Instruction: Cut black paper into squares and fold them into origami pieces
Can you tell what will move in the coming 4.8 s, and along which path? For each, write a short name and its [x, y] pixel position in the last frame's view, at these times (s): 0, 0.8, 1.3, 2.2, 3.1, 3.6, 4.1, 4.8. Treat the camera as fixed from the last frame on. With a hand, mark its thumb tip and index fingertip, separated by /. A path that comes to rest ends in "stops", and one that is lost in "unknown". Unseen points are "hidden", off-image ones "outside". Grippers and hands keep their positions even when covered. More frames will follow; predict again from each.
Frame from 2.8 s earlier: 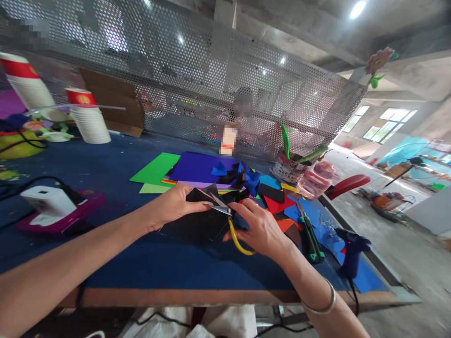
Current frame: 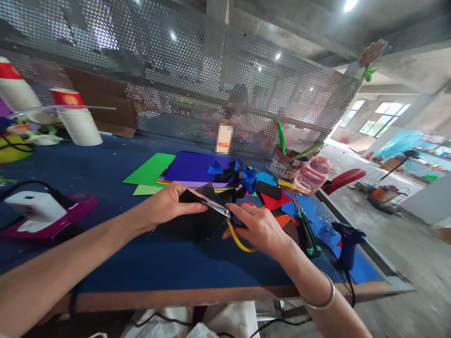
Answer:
scissors with yellow and red handles: [230, 217] [229, 218] [228, 218] [246, 218] [249, 204] [249, 203] [241, 210] [245, 208]
black paper square: [189, 219] [188, 218] [189, 218] [186, 211] [195, 218] [199, 221] [199, 222] [205, 197]
left hand: [209, 212]/[212, 207] [211, 212]/[210, 209] [211, 214]/[210, 208] [207, 190]/[204, 195] unknown
right hand: [221, 230]/[224, 206] [223, 229]/[223, 208] [222, 229]/[222, 210] [247, 220]/[251, 217] [252, 206]/[254, 202] [250, 205]/[252, 199] [243, 212]/[243, 207] [246, 211]/[249, 207]

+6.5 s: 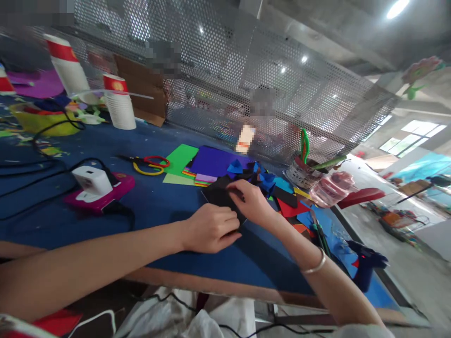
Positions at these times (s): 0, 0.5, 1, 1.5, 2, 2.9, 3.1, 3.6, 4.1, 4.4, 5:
scissors with yellow and red handles: [144, 164] [147, 165] [121, 162] stops
black paper square: [221, 192] [224, 197] [225, 196] [224, 191] [227, 189] [232, 187] [231, 183] [231, 182] [228, 173] stops
left hand: [243, 231]/[233, 234] [198, 160]/[191, 155] [216, 171]/[213, 164] [218, 185]/[215, 176] [224, 184]/[219, 181] [229, 190]/[227, 185] [229, 186]/[227, 182] [229, 186]/[225, 182] [225, 178]/[223, 175] [221, 176]/[217, 174] [221, 177]/[218, 175]
right hand: [232, 193]/[224, 191] [245, 208]/[236, 206] [240, 210]/[237, 211] [230, 222]/[228, 220] [244, 208]/[242, 197] [246, 205]/[250, 190] [245, 213]/[246, 216] [242, 231]/[239, 231] outside [258, 225]/[250, 227] [229, 199]/[226, 201]

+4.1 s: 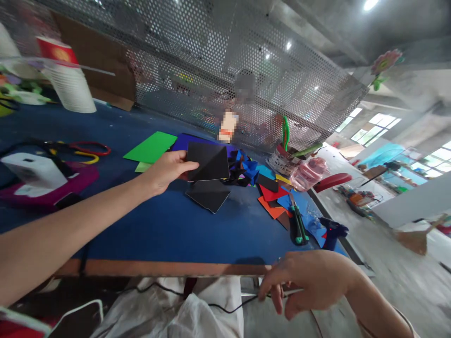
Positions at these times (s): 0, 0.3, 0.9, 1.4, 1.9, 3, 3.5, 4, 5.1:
black paper square: [207, 161] [204, 160] [205, 162] [209, 163] [212, 180] [209, 184] [209, 181] [209, 180] [217, 184]
left hand: [203, 166]/[201, 163] [198, 164]/[195, 163] [199, 165]/[196, 164] [203, 167]/[200, 166] [209, 182]/[208, 178] [216, 185]/[209, 182] [211, 179]/[208, 179] [209, 177]/[206, 176] [213, 181]/[212, 166]
right hand: [287, 313]/[261, 313] [239, 211]/[232, 214] [211, 189]/[208, 191] [234, 234]/[230, 233] [215, 200]/[212, 182] [214, 199]/[214, 186] [214, 199]/[216, 187] [213, 201]/[216, 184] [232, 191]/[219, 194]

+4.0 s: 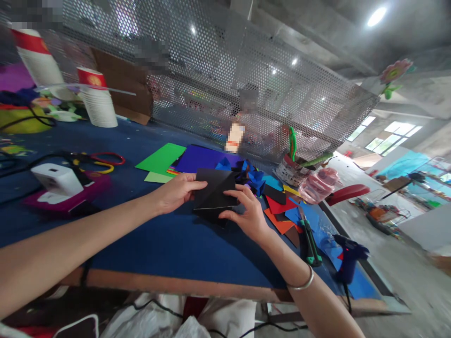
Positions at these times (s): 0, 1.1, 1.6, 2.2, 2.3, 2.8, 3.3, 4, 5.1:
black paper square: [215, 190] [222, 194] [212, 203] stops
black paper square: [214, 216] [214, 216] [214, 243] [210, 220] [212, 219] [212, 221] [210, 225] [212, 227] [211, 224]
left hand: [214, 187]/[211, 186] [218, 191]/[217, 176] [191, 236]/[210, 240] [186, 248]/[212, 223] [184, 243]/[215, 234] [193, 238]/[200, 246] [199, 231]/[210, 213] [203, 224]/[215, 223] [208, 237]/[208, 238]
right hand: [218, 212]/[221, 194] [237, 202]/[224, 205] [230, 234]/[216, 244] [210, 221]/[216, 230] [208, 219]/[215, 227] [205, 229]/[216, 214] [205, 228]/[213, 230] [205, 232]/[215, 229] [220, 216]/[229, 228]

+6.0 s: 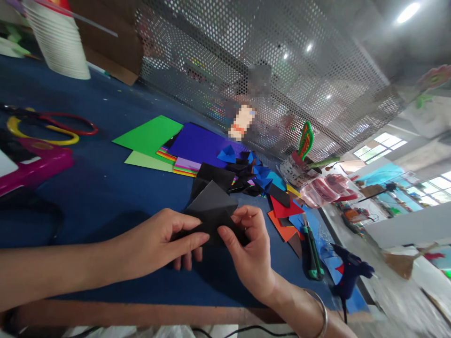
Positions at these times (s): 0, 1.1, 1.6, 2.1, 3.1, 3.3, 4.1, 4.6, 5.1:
black paper square: [213, 230] [211, 232] [211, 232] [210, 233] [219, 232] [217, 230] [221, 227] [220, 227] [206, 244]
left hand: [211, 240]/[198, 259] [208, 243]/[192, 265] [208, 245]/[192, 267] [205, 247]/[189, 271] [210, 240]/[199, 254] [210, 238]/[199, 254] [212, 234]/[201, 256] [210, 237]/[193, 261] [203, 243]/[197, 258]
right hand: [223, 226]/[232, 218] [219, 223]/[226, 240] [220, 224]/[222, 238] [214, 228]/[218, 240] [233, 221]/[239, 237] [231, 217]/[238, 233] [238, 214]/[243, 232] [236, 216]/[243, 234] [203, 242]/[222, 253]

